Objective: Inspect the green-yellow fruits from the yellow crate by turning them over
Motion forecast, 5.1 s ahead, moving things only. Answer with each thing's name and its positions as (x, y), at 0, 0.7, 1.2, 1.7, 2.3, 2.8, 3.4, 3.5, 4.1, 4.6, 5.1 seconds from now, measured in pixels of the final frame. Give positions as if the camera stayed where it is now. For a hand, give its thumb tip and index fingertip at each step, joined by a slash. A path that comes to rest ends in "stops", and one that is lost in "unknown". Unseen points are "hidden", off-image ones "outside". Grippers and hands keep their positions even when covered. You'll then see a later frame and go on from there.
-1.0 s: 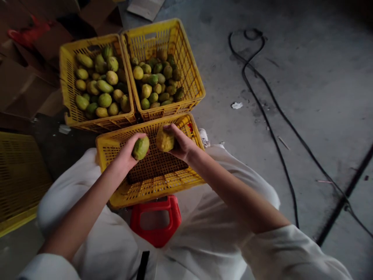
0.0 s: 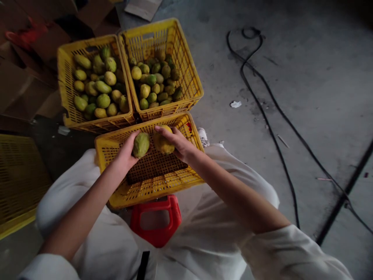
wrinkled yellow fruit: (163, 137) (164, 138) (166, 137) (166, 137) (165, 138) (165, 138) (164, 138) (164, 138) (165, 139) (171, 131) (172, 132)
left hand: (140, 131)/(144, 132) (144, 133)/(148, 131) (148, 136)/(146, 135) (140, 132)/(144, 131) (146, 138)/(146, 139) (140, 132)/(146, 138) (140, 132)/(141, 136) (142, 132)/(141, 136) (134, 135)/(138, 132) (143, 132)/(142, 134) (134, 133)/(145, 138)

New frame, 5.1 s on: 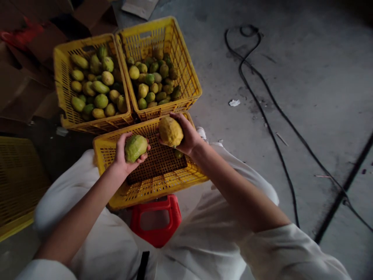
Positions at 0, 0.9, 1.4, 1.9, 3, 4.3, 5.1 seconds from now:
small green fruit: (135, 148) (136, 146) (140, 149) (140, 145) (140, 150) (131, 154) (138, 154)
wrinkled yellow fruit: (170, 131) (166, 134) (168, 135) hidden (168, 134) (145, 144) (85, 96)
left hand: (132, 133)/(144, 138) (134, 132)/(136, 133) (146, 134)/(142, 136) (136, 132)/(142, 130) (137, 134)/(144, 132) (130, 138)/(134, 138) (135, 147)/(139, 145)
right hand: (168, 106)/(159, 116) (162, 113)/(158, 119) (166, 114)/(158, 118) unknown

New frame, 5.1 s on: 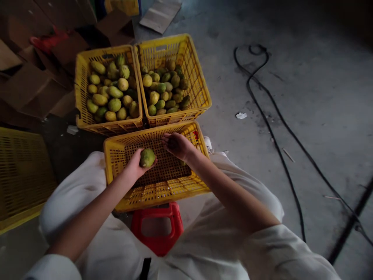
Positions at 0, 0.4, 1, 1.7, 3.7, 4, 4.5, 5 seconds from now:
small green fruit: (147, 158) (163, 119) hidden hidden hidden hidden hidden hidden
large light-green fruit: (180, 140) (180, 140) (180, 140) (180, 140) (162, 148) (159, 160) (149, 150) (159, 144)
smooth yellow fruit: (180, 150) (180, 150) (180, 150) (180, 150) (168, 169) (170, 185) (187, 144) (189, 141)
left hand: (144, 150)/(148, 149) (141, 124)/(154, 122) (135, 130)/(148, 126) (131, 149)/(135, 141) (156, 147)/(151, 143) (162, 147)/(160, 151) (147, 136)/(156, 140) (152, 135)/(153, 134)
right hand: (167, 137)/(163, 133) (180, 139)/(179, 135) (182, 154)/(181, 152) (178, 165)/(177, 156) (160, 159)/(159, 144) (165, 170)/(161, 154) (185, 136)/(181, 137) (191, 130)/(184, 129)

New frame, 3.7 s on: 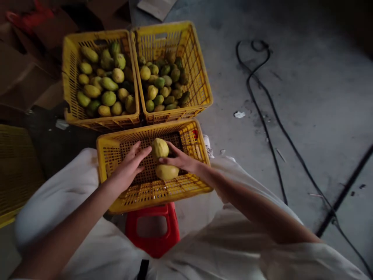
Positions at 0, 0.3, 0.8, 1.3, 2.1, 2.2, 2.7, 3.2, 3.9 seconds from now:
large light-green fruit: (160, 149) (157, 162) (147, 151) (157, 145) (156, 143) (154, 145) (150, 144) (156, 145) (155, 145)
smooth yellow fruit: (167, 171) (170, 191) (189, 147) (191, 143) (194, 142) (194, 142) (193, 144) (193, 145) (191, 147)
left hand: (154, 148)/(149, 143) (161, 148)/(158, 152) (144, 136)/(154, 140) (150, 135)/(151, 134) (149, 132)/(153, 127) (151, 133)/(155, 130) (143, 129)/(154, 130) (156, 130)/(156, 132) (160, 136)/(157, 134)
right hand: (157, 160)/(156, 143) (164, 175)/(159, 155) (187, 137)/(182, 138) (194, 131)/(185, 129) (200, 128)/(187, 128) (199, 129)/(189, 129) (199, 128)/(186, 128) (196, 129)/(186, 132) (192, 130)/(187, 136)

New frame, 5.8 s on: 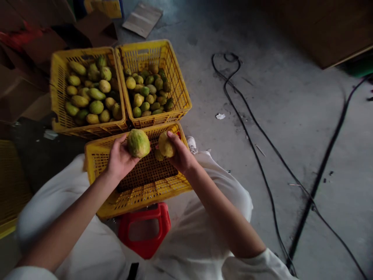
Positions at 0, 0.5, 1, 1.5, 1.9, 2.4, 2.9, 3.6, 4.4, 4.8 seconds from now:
large light-green fruit: (138, 143) (140, 150) (141, 144) (137, 143) (137, 145) (143, 146) (143, 148) (143, 152) (139, 148) (138, 149)
smooth yellow fruit: (166, 145) (166, 145) (166, 144) (167, 146) (166, 146) (166, 145) (166, 146) (162, 149) (158, 147) (157, 147)
left hand: (130, 132)/(134, 133) (141, 136)/(140, 139) (134, 135)/(138, 134) (131, 128)/(140, 133) (137, 133)/(141, 138) (150, 148)/(144, 141) (148, 146)/(145, 143) (153, 150)/(144, 145) (139, 136)/(140, 139) (134, 133)/(139, 138)
right hand: (164, 130)/(164, 135) (163, 133)/(165, 136) (165, 131)/(162, 137) (169, 129)/(163, 137) (164, 130)/(162, 135) (167, 129)/(162, 134) (164, 133)/(163, 137) (157, 139)/(159, 138) (161, 134)/(158, 139) (158, 138)/(156, 140)

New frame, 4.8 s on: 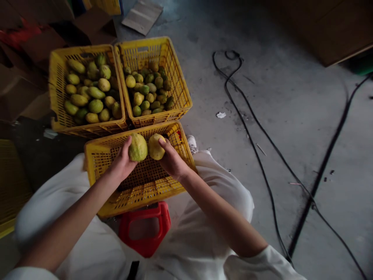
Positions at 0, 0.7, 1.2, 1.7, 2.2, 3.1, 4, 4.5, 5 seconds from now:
large light-green fruit: (138, 148) (141, 148) (139, 149) (138, 149) (137, 149) (138, 149) (140, 148) (145, 151) (141, 151)
smooth yellow fruit: (157, 146) (164, 145) (167, 147) (165, 145) (162, 145) (167, 147) (163, 147) (161, 148) (158, 149)
left hand: (134, 132)/(139, 137) (146, 141)/(140, 143) (141, 140)/(139, 139) (140, 138)/(139, 138) (129, 140)/(133, 140) (129, 136)/(138, 138) (138, 130)/(143, 138) (154, 148)/(147, 144) (150, 145)/(143, 142)
right hand: (158, 137)/(156, 139) (163, 132)/(160, 137) (169, 133)/(164, 136) (162, 134)/(166, 138) (163, 132)/(163, 136) (167, 131)/(161, 138) (161, 135)/(161, 137) (157, 136)/(158, 139) (157, 137)/(156, 141)

